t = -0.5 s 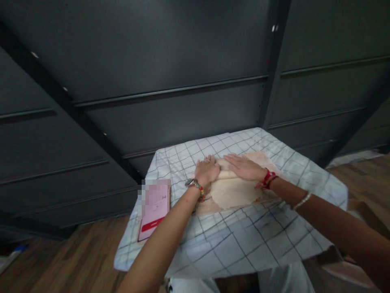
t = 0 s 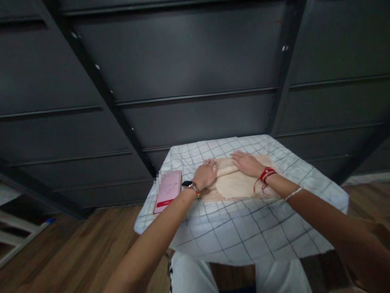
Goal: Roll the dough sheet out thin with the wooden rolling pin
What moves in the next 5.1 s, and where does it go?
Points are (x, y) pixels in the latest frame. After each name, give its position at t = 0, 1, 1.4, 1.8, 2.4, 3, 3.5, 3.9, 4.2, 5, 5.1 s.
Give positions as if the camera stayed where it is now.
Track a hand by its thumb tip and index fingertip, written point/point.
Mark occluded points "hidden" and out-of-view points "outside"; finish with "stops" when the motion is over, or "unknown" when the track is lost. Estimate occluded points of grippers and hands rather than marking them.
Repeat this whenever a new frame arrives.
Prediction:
wooden rolling pin: (225, 170) (225, 178) (219, 177) (217, 174) (224, 176) (223, 175) (218, 176) (215, 173) (223, 175) (222, 166) (220, 165)
left hand: (219, 168)/(218, 166) (222, 185)/(216, 176) (218, 185)/(215, 175) (215, 185)/(212, 176) (221, 194)/(226, 182) (223, 188)/(219, 174) (214, 187)/(214, 176) (208, 186)/(211, 175) (220, 194)/(227, 181) (214, 161)/(211, 158) (212, 159)/(209, 157)
right hand: (232, 161)/(229, 157) (220, 166)/(214, 162) (210, 163)/(203, 159) (202, 160)/(196, 156) (222, 166)/(214, 159) (221, 165)/(211, 162) (210, 162)/(201, 158) (202, 159)/(198, 159) (225, 165)/(221, 163) (219, 155)/(215, 150) (217, 152)/(212, 149)

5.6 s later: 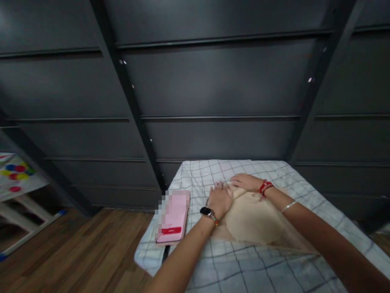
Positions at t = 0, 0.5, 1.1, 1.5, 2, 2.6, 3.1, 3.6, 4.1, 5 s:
wooden rolling pin: (236, 193) (253, 209) (252, 193) (253, 189) (257, 188) (252, 193) (263, 210) (266, 205) (268, 199) (265, 213)
left hand: (228, 190)/(226, 186) (246, 206)/(252, 202) (253, 177)/(253, 170) (256, 168)/(256, 162) unknown
right hand: (231, 183)/(229, 178) (267, 219)/(259, 207) (255, 201)/(251, 189) (255, 194)/(250, 185) (256, 192)/(252, 188) (258, 201)/(252, 189) (273, 227)/(263, 209) (274, 219)/(265, 203) (275, 216)/(268, 195) (279, 225)/(273, 216)

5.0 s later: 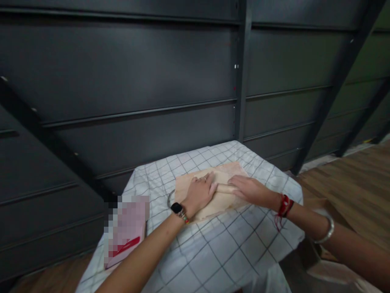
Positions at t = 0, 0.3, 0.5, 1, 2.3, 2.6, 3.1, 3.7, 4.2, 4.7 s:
wooden rolling pin: (222, 188) (222, 183) (221, 177) (221, 171) (223, 167) (223, 169) (223, 169) (222, 172) (224, 167) (220, 172)
left hand: (216, 184)/(214, 176) (214, 170)/(214, 163) (216, 163)/(215, 155) (217, 153)/(216, 148) (220, 159)/(219, 155) (218, 164)/(218, 162) (217, 160)/(217, 163) (216, 162)/(216, 164) (215, 163)/(215, 165) (211, 170)/(212, 169)
right hand: (233, 192)/(228, 187) (230, 190)/(227, 179) (227, 182)/(226, 173) (229, 171)/(225, 170) (229, 166)/(229, 166) (226, 172)/(225, 171) (226, 168)/(224, 170) (228, 171)/(224, 168) (226, 169)/(225, 168) (226, 177)/(227, 171)

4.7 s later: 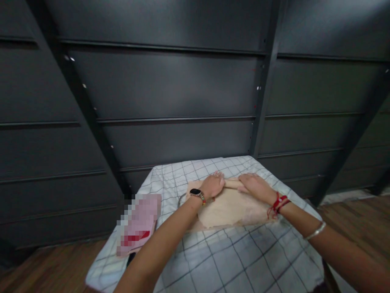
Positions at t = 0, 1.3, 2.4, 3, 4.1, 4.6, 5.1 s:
wooden rolling pin: (232, 184) (231, 182) (237, 187) (245, 186) (232, 195) (241, 203) (254, 212)
left hand: (224, 180)/(224, 179) (227, 168)/(227, 165) (236, 176)/(232, 173) (237, 167)/(235, 166) (225, 191)/(222, 186) (236, 203)/(232, 196) (255, 233)/(248, 210)
right hand: (238, 190)/(239, 184) (235, 179)/(234, 181) (241, 193)/(238, 184) (248, 186)/(245, 182) (228, 179)/(225, 177) (242, 191)/(230, 182) (262, 214)/(256, 206)

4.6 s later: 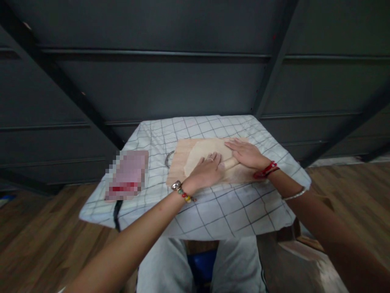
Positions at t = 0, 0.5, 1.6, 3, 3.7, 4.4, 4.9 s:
wooden rolling pin: (229, 164) (240, 173) (215, 155) (226, 171) (207, 151) (217, 162) (221, 164)
left hand: (223, 164)/(221, 157) (237, 191)/(234, 171) (206, 151)/(206, 147) (218, 170)/(209, 158) (196, 145)/(197, 140) (215, 172)/(211, 157) (213, 170)/(209, 155)
right hand: (232, 152)/(221, 143) (249, 175)/(245, 168) (219, 146)/(213, 141) (234, 167)/(232, 168) (210, 140)/(209, 135) (225, 158)/(220, 151) (229, 162)/(224, 159)

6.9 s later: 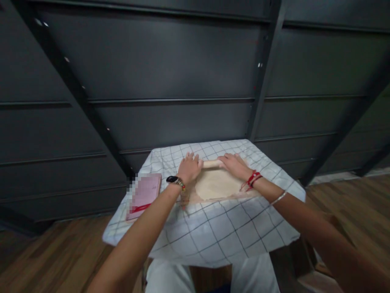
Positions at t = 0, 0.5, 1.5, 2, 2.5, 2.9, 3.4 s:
wooden rolling pin: (211, 164) (210, 165) (212, 178) (206, 183) (206, 185) (209, 183) (203, 188)
left hand: (202, 162)/(199, 158) (203, 161)/(203, 154) (205, 167)/(207, 167) (202, 175)/(206, 170) (200, 177)/(203, 174) (203, 173)/(206, 169) (199, 179)/(203, 172)
right hand: (219, 170)/(217, 162) (214, 161)/(213, 161) (214, 170)/(211, 165) (211, 183)/(208, 177) (212, 182)/(210, 175) (215, 177)/(213, 172) (209, 192)/(205, 184)

